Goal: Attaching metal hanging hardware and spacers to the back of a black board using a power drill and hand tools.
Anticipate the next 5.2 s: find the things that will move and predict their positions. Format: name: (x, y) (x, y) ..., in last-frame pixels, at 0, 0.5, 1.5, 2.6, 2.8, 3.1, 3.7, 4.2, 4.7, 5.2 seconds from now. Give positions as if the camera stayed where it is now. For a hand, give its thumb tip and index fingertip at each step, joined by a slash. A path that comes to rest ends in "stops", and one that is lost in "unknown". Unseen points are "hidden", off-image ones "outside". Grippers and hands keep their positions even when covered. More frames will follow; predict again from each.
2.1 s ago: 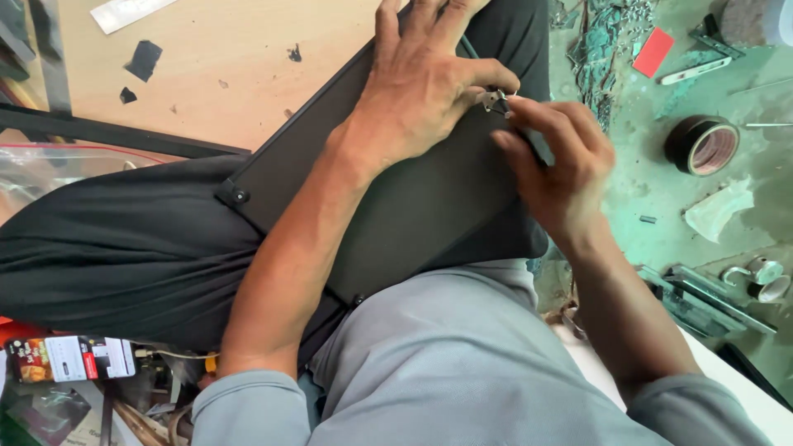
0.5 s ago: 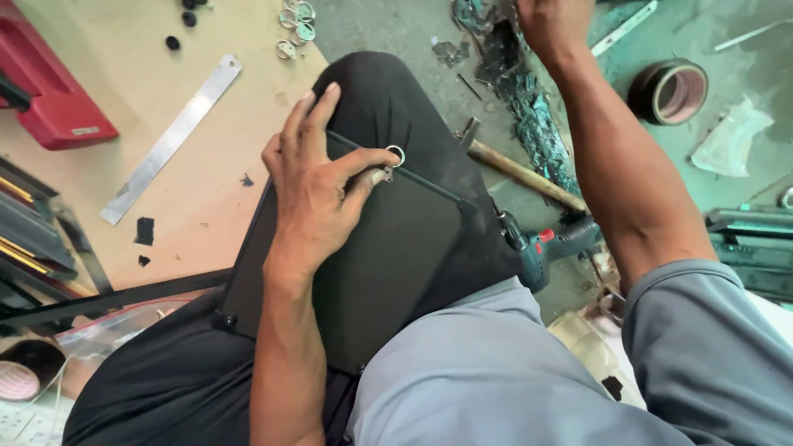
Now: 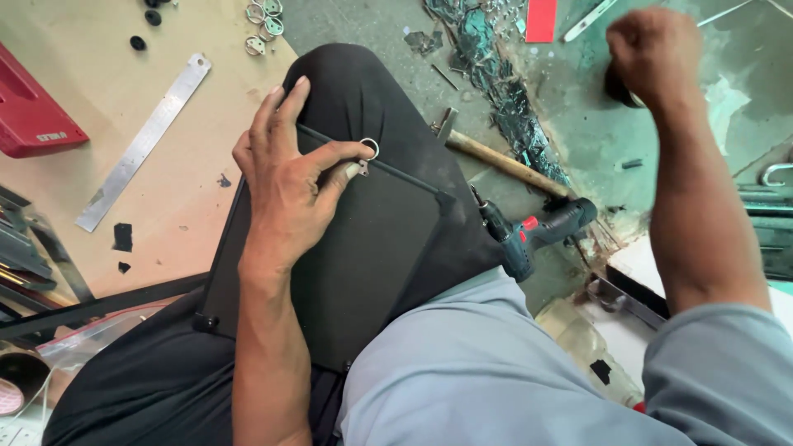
black rectangular board: (325, 248) (326, 250) (323, 250) (319, 251) (316, 253) (320, 252) (302, 259) stops
metal ring hanger: (367, 157) (366, 159) (363, 160) (359, 158) (359, 161) stops
left hand: (352, 172)/(364, 153) (353, 174)/(364, 156) (354, 175)/(361, 157) (347, 175)/(357, 155) (345, 178)/(356, 158) (349, 178)/(357, 161) (348, 178)/(351, 160) stops
right hand: (618, 45)/(613, 38) (589, 2)/outside outside outside outside outside outside (418, 147)/(430, 148) (372, 180)/(367, 175) (358, 181)/(350, 175)

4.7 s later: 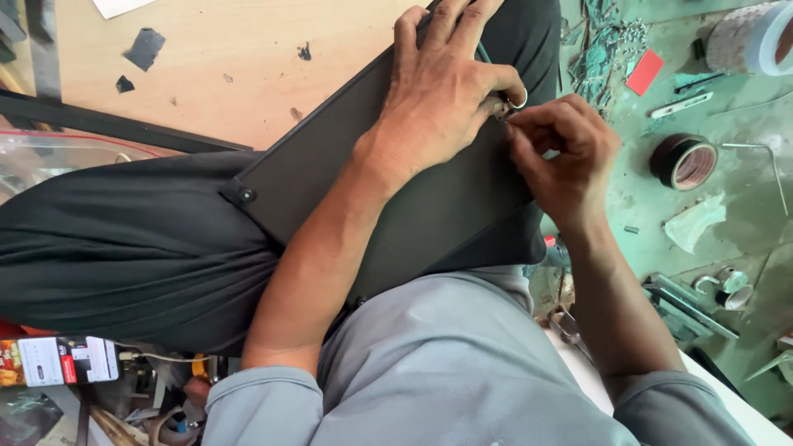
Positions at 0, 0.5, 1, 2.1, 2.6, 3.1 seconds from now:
wooden-handled hammer: (569, 174) (569, 174) (569, 174) (573, 156) (582, 176) (571, 187)
cordless drill with red switch: (555, 251) (555, 251) (555, 251) (555, 251) (555, 251) (576, 251)
right hand: (514, 128)/(517, 120) (502, 121)/(509, 111) (580, 119)/(587, 104) (607, 184)/(610, 166) (583, 189)/(592, 167) (543, 269)/(548, 222)

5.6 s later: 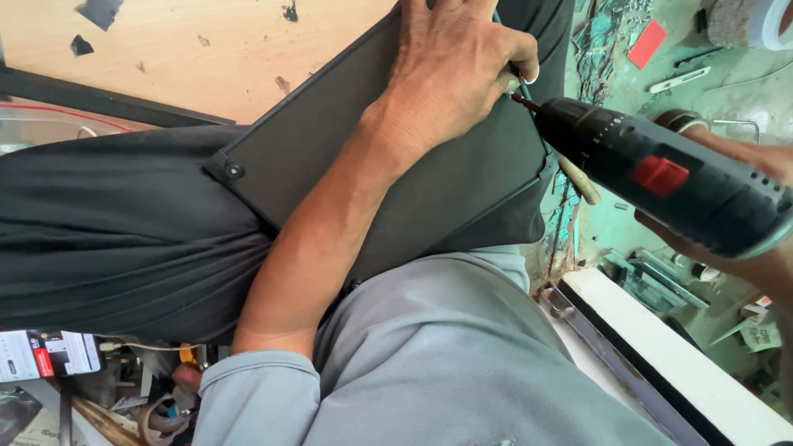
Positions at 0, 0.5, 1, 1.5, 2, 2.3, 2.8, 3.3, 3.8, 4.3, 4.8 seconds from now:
black rectangular board: (382, 144) (381, 145) (378, 147) (395, 144) (417, 149) (424, 145) (427, 169) (431, 161) (433, 164) (423, 118) (428, 110)
metal ring hanger: (520, 83) (522, 82) (517, 84) (533, 79) (545, 81) (555, 79) (548, 84) (555, 77) (567, 72) (551, 63) (558, 48)
cordless drill with red switch: hidden hidden (642, 161) (655, 200) (576, 231) (589, 220) stops
left hand: (515, 81)/(523, 72) (513, 83)/(521, 74) (505, 78)/(517, 75) (521, 79)/(533, 74) (516, 108)/(544, 81) (523, 105)/(553, 77) (515, 110)/(547, 82) (521, 101)/(559, 70) (524, 98)/(565, 55) (518, 88)/(547, 10) (547, 66)/(549, 51)

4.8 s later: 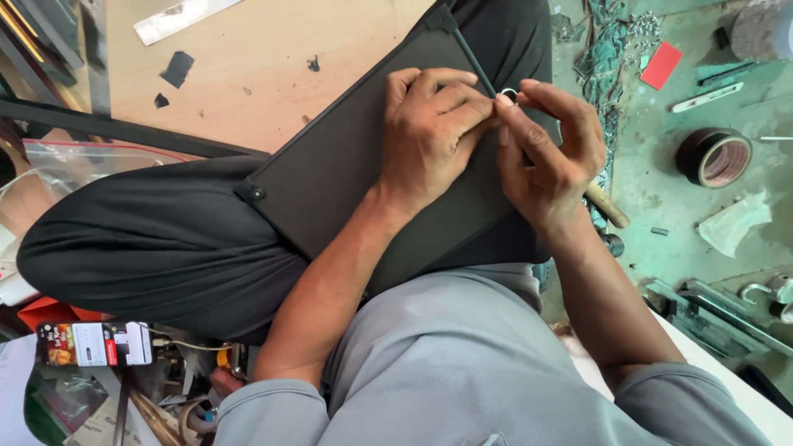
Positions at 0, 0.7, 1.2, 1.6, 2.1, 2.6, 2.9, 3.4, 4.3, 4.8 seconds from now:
black rectangular board: (389, 161) (384, 162) (384, 151) (390, 163) (391, 160) (407, 153) (413, 156) (431, 158) (421, 159) (406, 154)
metal ring hanger: (504, 100) (498, 106) (501, 97) (503, 109) (502, 103) (517, 98) (520, 95) (529, 96) (518, 93) (518, 93)
wooden-handled hammer: (597, 198) (597, 175) (730, 216) (574, 153) (573, 153) (612, 141) stops
left hand: (499, 117)/(495, 105) (495, 116)/(492, 108) (501, 111)/(497, 100) (493, 117)/(493, 108) (493, 117)/(491, 110) (501, 114)/(511, 107) (521, 131)/(518, 123) (512, 106)/(509, 96) (494, 149)/(475, 65) (497, 150)/(494, 49)
right hand: (513, 114)/(507, 96) (579, 175)/(589, 151) (614, 167)/(616, 132) (594, 180)/(595, 147) (569, 166)/(581, 144) (576, 137)/(585, 117) (537, 131)/(546, 122) (616, 84)/(619, 91) (646, 30)/(650, 36) (671, 62)/(673, 65)

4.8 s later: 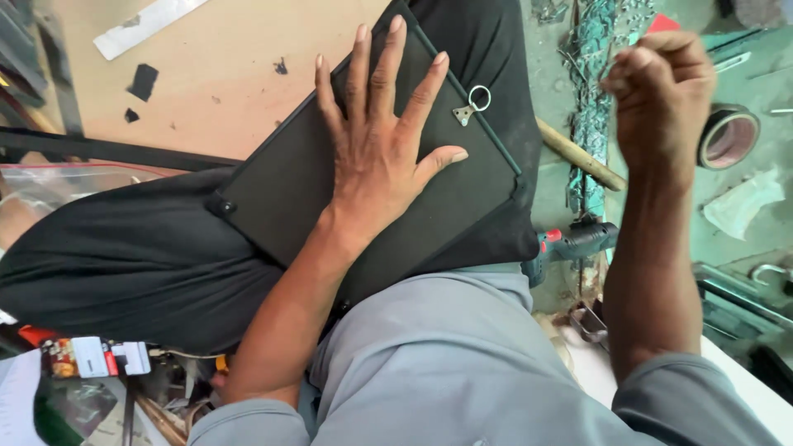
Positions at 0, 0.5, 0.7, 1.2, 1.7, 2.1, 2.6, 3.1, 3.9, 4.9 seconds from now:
black rectangular board: (367, 167) (364, 170) (363, 167) (364, 161) (375, 153) (386, 153) (386, 158) (380, 155) (365, 160) (366, 159)
left hand: (462, 156)/(445, 56) (461, 156)/(441, 61) (461, 151)/(439, 59) (464, 148)/(448, 56) (471, 143)/(457, 52) (474, 143)/(464, 57) (472, 146)/(463, 60) (475, 140)/(446, 32) (476, 145)/(431, 37) (481, 145)/(435, 37)
right hand: (644, 50)/(646, 53) (619, 84)/(608, 88) (520, 108)/(519, 108) outside unknown

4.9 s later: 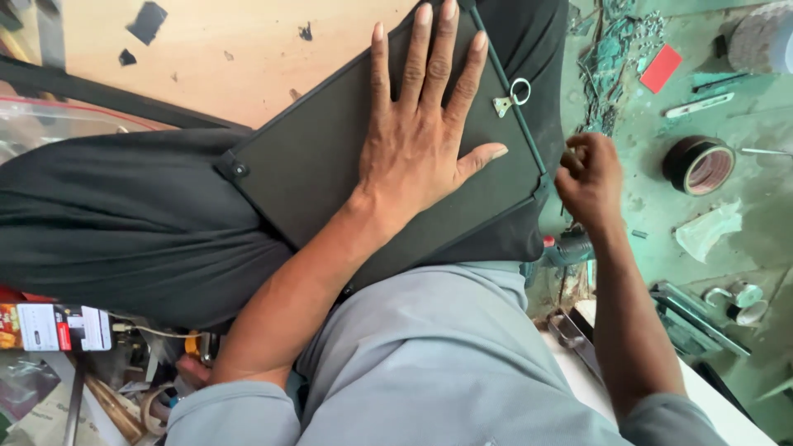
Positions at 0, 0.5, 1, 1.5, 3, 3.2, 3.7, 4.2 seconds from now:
black rectangular board: (385, 146) (385, 146) (379, 144) (370, 161) (380, 147) (376, 148) (387, 151) (387, 150)
wooden-handled hammer: (575, 161) (644, 172) (637, 96) (577, 194) stops
cordless drill with red switch: (563, 249) (563, 249) (563, 249) (560, 250) (652, 172) (628, 187) (666, 158) (665, 142)
left hand: (504, 147)/(481, 30) (503, 146)/(484, 36) (499, 150)/(513, 86) (534, 127)/(504, 98) (494, 109)/(500, 98) (493, 111)/(510, 81) (500, 119)/(518, 65) (500, 117)/(514, 65)
right hand: (569, 167)/(576, 141) (608, 167)/(603, 142) (629, 145)/(640, 122) (549, 269)/(543, 233) (626, 220)/(630, 192) (631, 233)/(640, 158) (668, 210)/(666, 148) (658, 193)/(656, 142)

